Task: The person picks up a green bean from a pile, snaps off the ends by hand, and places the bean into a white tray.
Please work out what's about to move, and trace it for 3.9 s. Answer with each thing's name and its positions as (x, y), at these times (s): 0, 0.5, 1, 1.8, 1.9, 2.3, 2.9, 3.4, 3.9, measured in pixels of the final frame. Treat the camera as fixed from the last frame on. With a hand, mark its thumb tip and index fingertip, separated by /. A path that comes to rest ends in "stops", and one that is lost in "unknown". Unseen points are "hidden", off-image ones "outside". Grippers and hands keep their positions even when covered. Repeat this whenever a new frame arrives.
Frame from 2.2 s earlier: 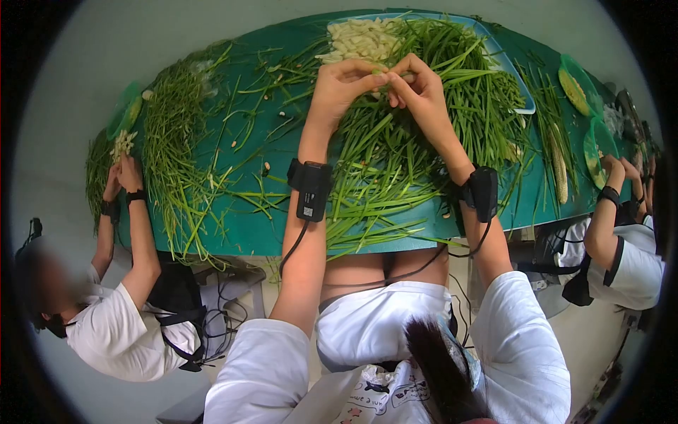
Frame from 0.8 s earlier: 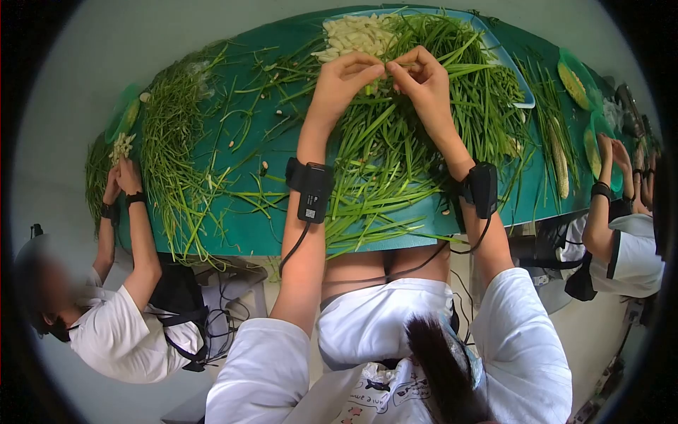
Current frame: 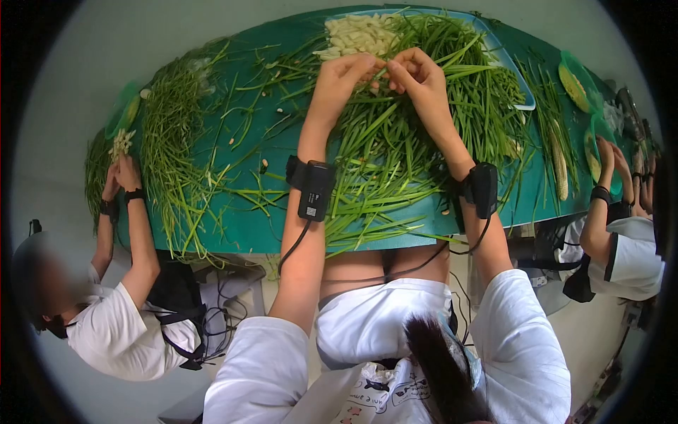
left hand: (375, 61)/(382, 59) (382, 68)/(385, 63) (384, 76)/(385, 74) (375, 65)/(383, 64) (377, 67)/(384, 64) (373, 65)/(376, 62) (383, 71)/(386, 64) (381, 69)/(384, 69) (377, 66)/(382, 64)
right hand: (391, 64)/(392, 67) (390, 66)/(392, 68) (392, 66)/(399, 68) (382, 72)/(391, 61) (381, 73)/(390, 62) (378, 76)/(387, 66) (390, 68)/(397, 70) (389, 68)/(397, 71) (388, 74)/(395, 70)

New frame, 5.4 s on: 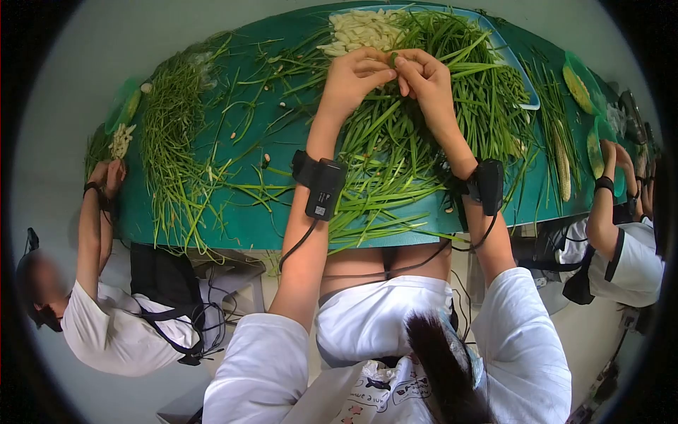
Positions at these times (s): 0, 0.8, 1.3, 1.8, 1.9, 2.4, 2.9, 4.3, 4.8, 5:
left hand: (392, 73)/(388, 62) (384, 56)/(391, 61) (380, 61)/(385, 57) (378, 61)/(384, 57) (383, 62)/(387, 56) (390, 66)/(386, 50) (388, 58)/(385, 56) (388, 56)/(387, 71) (392, 68)/(389, 65) (388, 61)/(386, 50)

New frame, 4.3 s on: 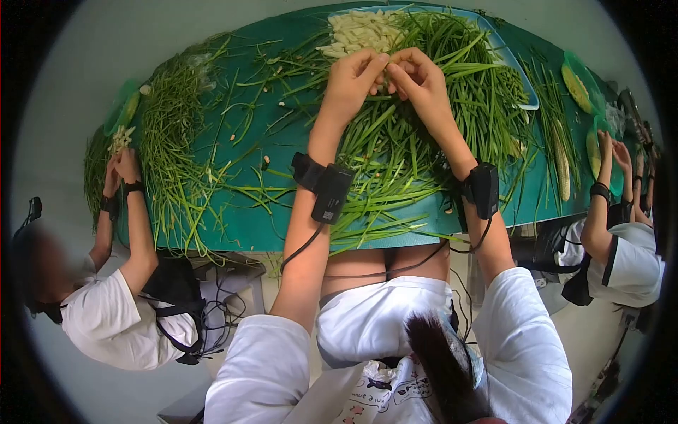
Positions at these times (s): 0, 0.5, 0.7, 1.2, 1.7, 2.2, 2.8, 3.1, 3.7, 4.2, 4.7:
left hand: (387, 57)/(386, 73) (392, 70)/(388, 66) (387, 63)/(386, 52) (386, 63)/(384, 57) (385, 63)/(382, 63) (387, 64)/(392, 60) (390, 67)/(388, 64) (390, 68)/(389, 64) (387, 68)/(389, 62) (395, 69)/(398, 66) (393, 68)/(393, 63)
right hand: (389, 66)/(389, 64) (401, 59)/(397, 60) (401, 59)/(395, 70) (408, 56)/(402, 76) (402, 58)/(396, 61) (406, 56)/(403, 62) (400, 59)/(398, 64) (399, 61)/(401, 58) (393, 63)/(400, 61) (404, 58)/(403, 62) (405, 57)/(402, 59)

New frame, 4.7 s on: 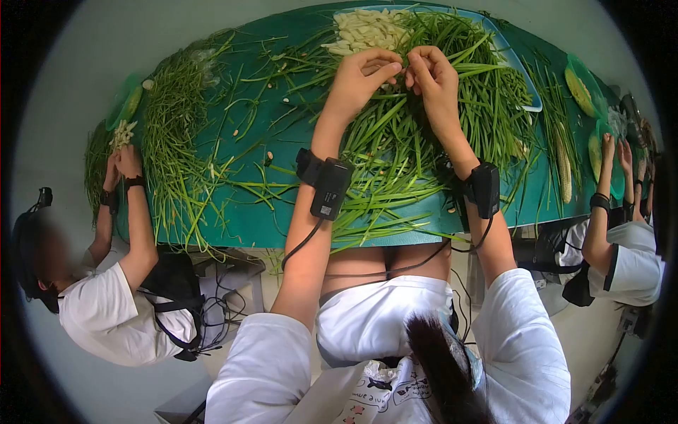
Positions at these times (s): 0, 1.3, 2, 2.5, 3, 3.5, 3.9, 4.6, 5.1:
left hand: (399, 66)/(399, 61) (396, 62)/(392, 56) (396, 58)/(395, 53) (392, 56)/(391, 52) (385, 54)/(386, 51) (394, 61)/(394, 58) (399, 63)/(398, 58) (396, 58)/(396, 51) (399, 62)/(396, 57)

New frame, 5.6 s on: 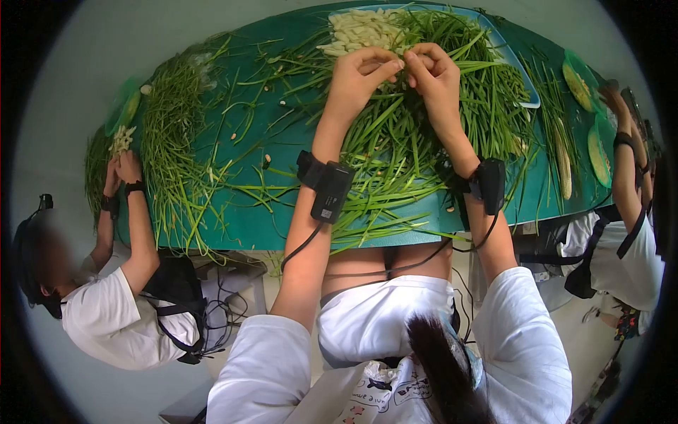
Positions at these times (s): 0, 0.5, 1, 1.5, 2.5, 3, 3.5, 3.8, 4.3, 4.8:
right hand: (408, 55)/(407, 55) (404, 58)/(407, 62) (404, 57)/(407, 63) (399, 60)/(401, 58) (400, 60)/(398, 51) (399, 61)/(399, 58) (397, 62)/(398, 64) (397, 62)/(398, 65) (395, 62)/(399, 59) (396, 63)/(399, 67)

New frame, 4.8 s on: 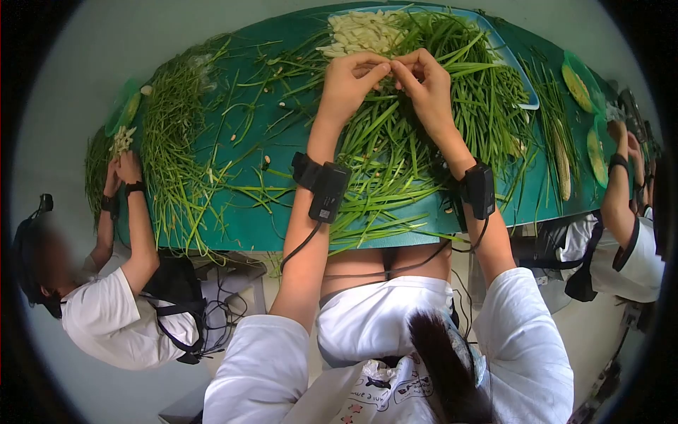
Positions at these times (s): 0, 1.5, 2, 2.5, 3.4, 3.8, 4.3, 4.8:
small green bean piece: (390, 63) (372, 58) (391, 60) stops
left hand: (388, 66)/(390, 63) (371, 56)/(368, 55) (386, 64)/(387, 58) (388, 65)/(384, 56) (387, 62)/(384, 60) stops
right hand: (395, 65)/(397, 68) (409, 56)/(409, 58) (397, 64)/(400, 55) (396, 66)/(399, 58) stops

